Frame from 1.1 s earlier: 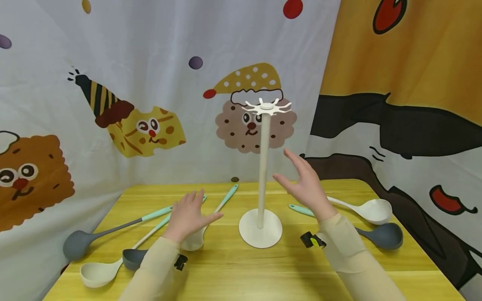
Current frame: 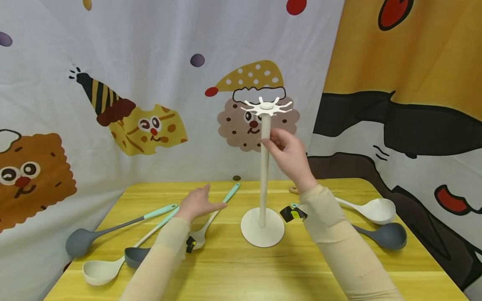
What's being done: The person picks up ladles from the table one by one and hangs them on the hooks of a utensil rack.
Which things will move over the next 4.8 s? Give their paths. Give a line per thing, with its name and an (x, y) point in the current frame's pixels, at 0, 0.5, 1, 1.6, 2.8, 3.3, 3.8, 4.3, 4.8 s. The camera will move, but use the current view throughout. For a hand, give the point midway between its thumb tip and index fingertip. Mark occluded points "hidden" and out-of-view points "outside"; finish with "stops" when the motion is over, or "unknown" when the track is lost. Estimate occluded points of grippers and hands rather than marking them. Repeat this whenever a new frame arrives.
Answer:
white utensil rack: (264, 174) (261, 175) (256, 176) stops
white ladle with mint handle: (213, 217) (213, 217) (213, 217) (213, 217) (215, 212) (214, 213) (215, 211) (216, 209) (220, 206)
left hand: (218, 195) (219, 197) (221, 198) (226, 197) (225, 207) (221, 208) (221, 207) (224, 203) (229, 198)
right hand: (263, 138) (259, 139) (254, 139) (251, 143) stops

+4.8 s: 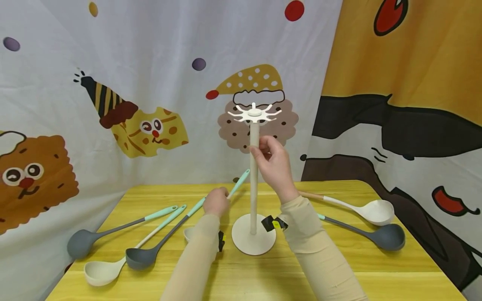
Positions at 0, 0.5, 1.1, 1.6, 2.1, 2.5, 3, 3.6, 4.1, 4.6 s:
white ladle with mint handle: (220, 206) (221, 205) (224, 197) (227, 189) (228, 183) (228, 176) (224, 171) (219, 165) stops
left hand: (229, 199) (232, 197) (232, 192) (234, 185) (232, 179) (232, 173) (228, 167) (222, 162) stops

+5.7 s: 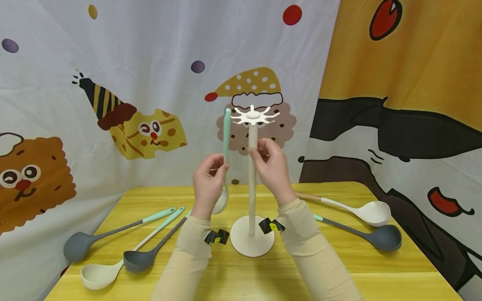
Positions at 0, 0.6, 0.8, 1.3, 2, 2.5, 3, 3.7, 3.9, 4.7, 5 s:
white ladle with mint handle: (225, 164) (230, 166) (231, 166) (235, 167) (238, 167) stops
left hand: (229, 161) (234, 164) (236, 164) (238, 165) (241, 167) (239, 166) (226, 163) (218, 169) (216, 172) (217, 186) (214, 193)

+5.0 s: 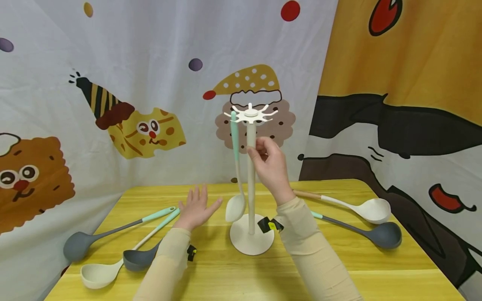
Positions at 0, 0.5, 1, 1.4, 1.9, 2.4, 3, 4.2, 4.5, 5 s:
grey ladle with mint handle: (163, 239) (163, 239) (163, 239) (163, 239) (163, 239) (163, 239) (163, 239) (175, 226) stops
left hand: (213, 192) (206, 199) (201, 203) (199, 205) (195, 210) (193, 213) (191, 215) (185, 220) stops

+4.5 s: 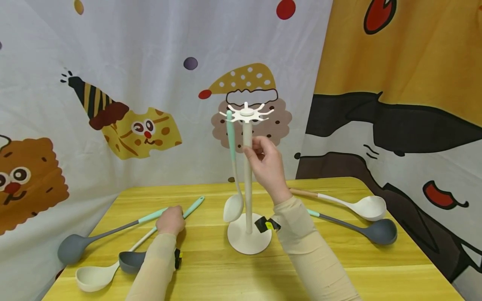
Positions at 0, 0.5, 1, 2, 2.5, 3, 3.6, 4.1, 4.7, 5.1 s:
grey ladle with mint handle: (170, 228) (171, 227) (174, 224) (180, 216) (186, 210) (194, 202) (198, 194) (199, 191) (201, 190) (205, 188)
left hand: (182, 220) (183, 217) (186, 215) (194, 206) (199, 199) (201, 193) (203, 183) (203, 182) (206, 181) (209, 181)

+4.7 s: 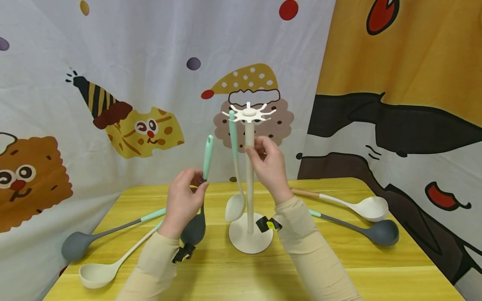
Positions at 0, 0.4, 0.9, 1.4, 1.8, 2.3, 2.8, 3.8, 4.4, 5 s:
grey ladle with mint handle: (203, 189) (207, 187) (210, 183) (216, 178) (221, 176) (224, 177) (231, 179) (238, 178) stops
left hand: (208, 180) (211, 180) (213, 176) (220, 171) (224, 168) (229, 169) (235, 171) (241, 175) (224, 185) (203, 195)

